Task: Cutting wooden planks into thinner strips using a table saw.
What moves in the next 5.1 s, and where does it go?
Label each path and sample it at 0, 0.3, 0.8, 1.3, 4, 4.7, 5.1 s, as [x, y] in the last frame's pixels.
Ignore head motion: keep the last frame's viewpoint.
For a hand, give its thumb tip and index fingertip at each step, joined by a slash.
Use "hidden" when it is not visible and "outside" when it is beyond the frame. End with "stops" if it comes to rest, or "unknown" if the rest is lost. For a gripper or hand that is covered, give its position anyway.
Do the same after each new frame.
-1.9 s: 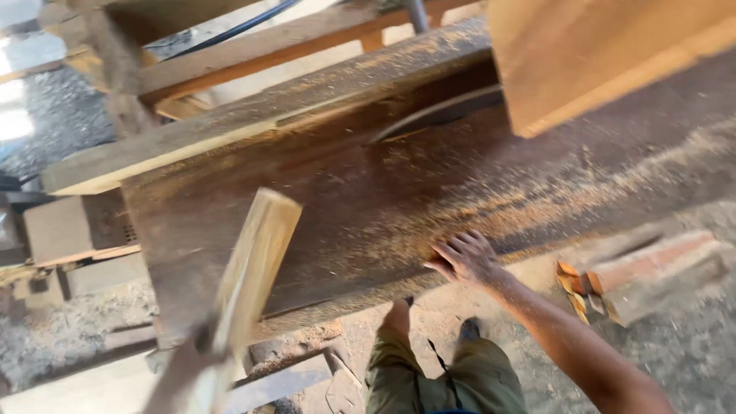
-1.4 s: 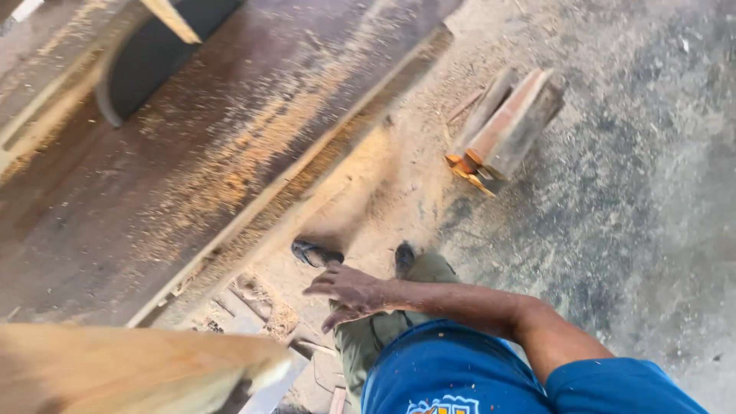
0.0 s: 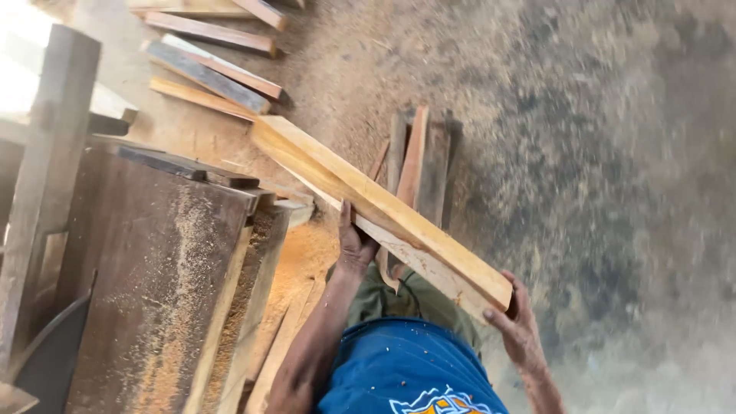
yellowish wooden plank: [382, 219] [386, 184] [444, 106] [370, 67] outside stops
left hand: [344, 199]/[364, 190] [325, 156]/[355, 141] [351, 88]/[389, 73] [289, 43]/[318, 31] unknown
right hand: [483, 307]/[499, 272] [456, 252]/[496, 201] [444, 160]/[465, 101] [416, 43]/[442, 5] outside outside outside

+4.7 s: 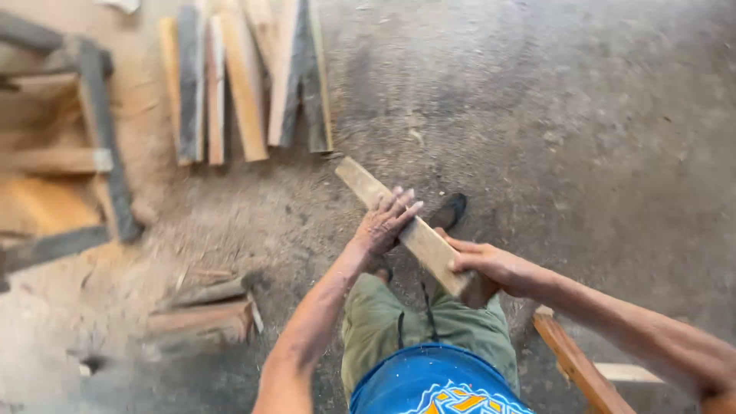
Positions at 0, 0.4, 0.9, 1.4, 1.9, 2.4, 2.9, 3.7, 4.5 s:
reddish wooden plank with dark weathered face: [408, 228] [276, 203] [122, 211] [11, 216] outside outside outside outside outside
left hand: [396, 237]/[412, 211] [294, 233]/[260, 216] [40, 235]/[75, 212] outside/[7, 206] outside outside outside outside outside
right hand: [452, 260]/[435, 239] [381, 194]/[364, 192] [308, 199]/[290, 175] unknown

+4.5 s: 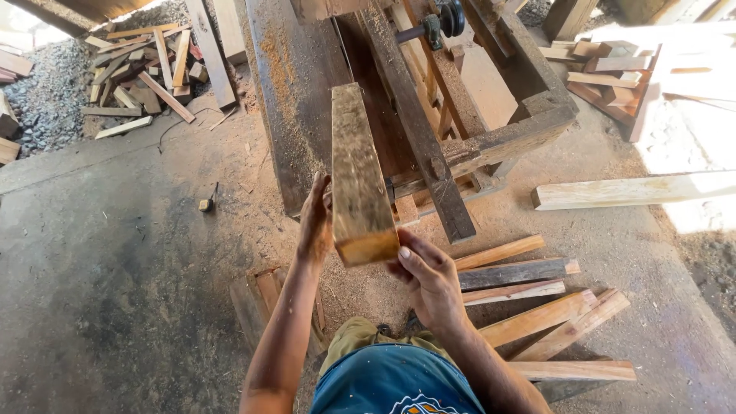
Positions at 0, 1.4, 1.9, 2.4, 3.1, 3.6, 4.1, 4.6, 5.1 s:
reddish wooden plank with dark weathered face: [360, 173] [399, 171] [402, 164] [401, 157] [397, 155] [393, 152] stops
left hand: [329, 177]/[321, 172] [388, 137]/[365, 134] [392, 133]/[372, 127] [388, 126]/[370, 119] [385, 123]/[364, 121] [381, 122]/[361, 120] [380, 120]/[360, 118] [384, 120]/[363, 120] [423, 228]/[398, 216]
right hand: [407, 256]/[400, 233] [436, 266]/[440, 259] [438, 262]/[441, 256] [440, 257]/[440, 251] [436, 254]/[435, 250] [436, 249]/[438, 249] [436, 247]/[435, 247] [435, 255]/[439, 251] [438, 261]/[432, 226]

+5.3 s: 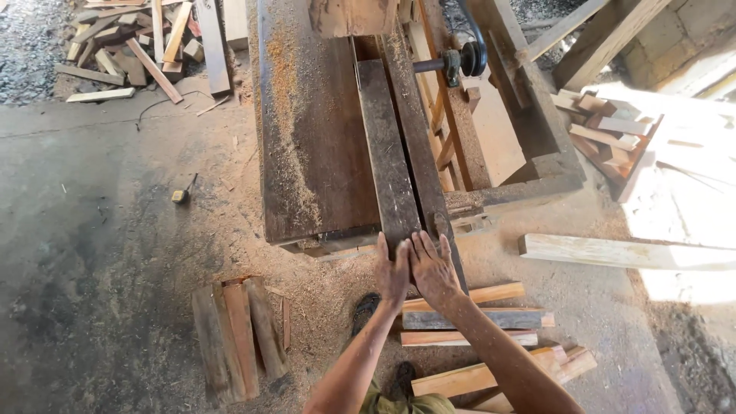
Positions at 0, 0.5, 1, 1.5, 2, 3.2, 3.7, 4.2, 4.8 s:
reddish wooden plank with dark weathered face: [388, 161] [393, 161] [396, 152] [398, 131] [400, 121] [398, 106] stops
left hand: [402, 243]/[383, 229] [398, 238]/[383, 228] [397, 230]/[382, 219] [397, 214]/[383, 201] [399, 201]/[386, 189] [400, 186]/[384, 176] [401, 178]/[385, 169] [402, 173]/[386, 163] [401, 169]/[385, 159]
right hand: [412, 271]/[409, 240] [415, 263]/[409, 237] [414, 261]/[409, 229] [408, 248]/[412, 213] [413, 233]/[413, 200] [417, 211]/[411, 186] [417, 207]/[412, 178] [419, 199]/[413, 174] [413, 204]/[410, 170]

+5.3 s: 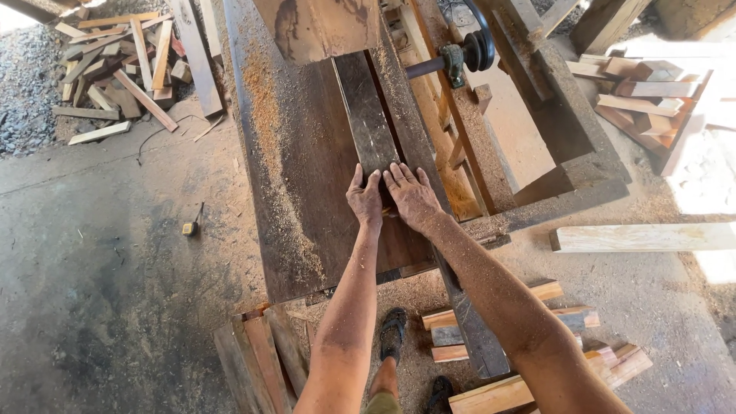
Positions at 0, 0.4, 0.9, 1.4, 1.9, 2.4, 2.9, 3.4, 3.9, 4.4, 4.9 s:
left hand: [375, 170]/[359, 162] [374, 163]/[358, 155] [372, 162]/[356, 153] [379, 183]/[367, 171] [381, 177]/[368, 166] [380, 173]/[367, 164] [379, 168]/[366, 159] [355, 194]/[340, 186] [298, 243]/[278, 253] [299, 242]/[279, 254] [298, 238]/[275, 249]
right hand: [399, 202]/[387, 170] [398, 192]/[386, 162] [401, 185]/[385, 157] [402, 185]/[385, 153] [402, 178]/[385, 147] [402, 174]/[383, 144] [402, 167]/[383, 139] [400, 171]/[384, 137] [396, 173]/[385, 133] [396, 167]/[385, 127] [393, 152]/[380, 116]

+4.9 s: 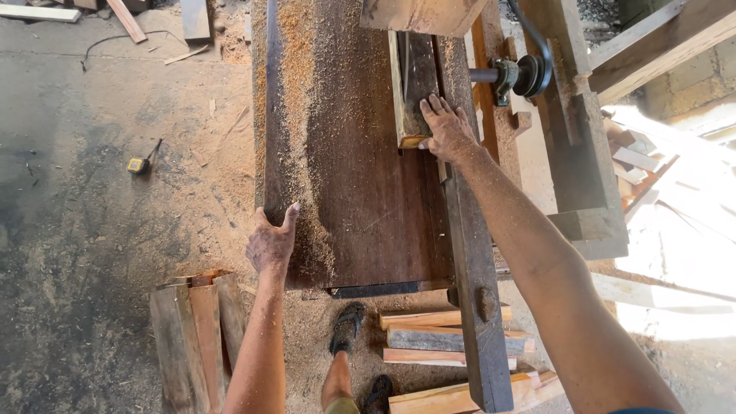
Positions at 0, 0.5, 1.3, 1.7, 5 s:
reddish wooden plank with dark weathered face: [415, 76] [415, 70] [423, 47] [425, 38] hidden
left hand: [296, 207]/[258, 209] [298, 205]/[261, 209] [299, 202]/[262, 199] [297, 193]/[260, 190] [323, 108]/[313, 86]
right hand: [423, 142]/[423, 98] [421, 135]/[424, 91] [423, 114]/[428, 65] [426, 103]/[430, 54] unknown

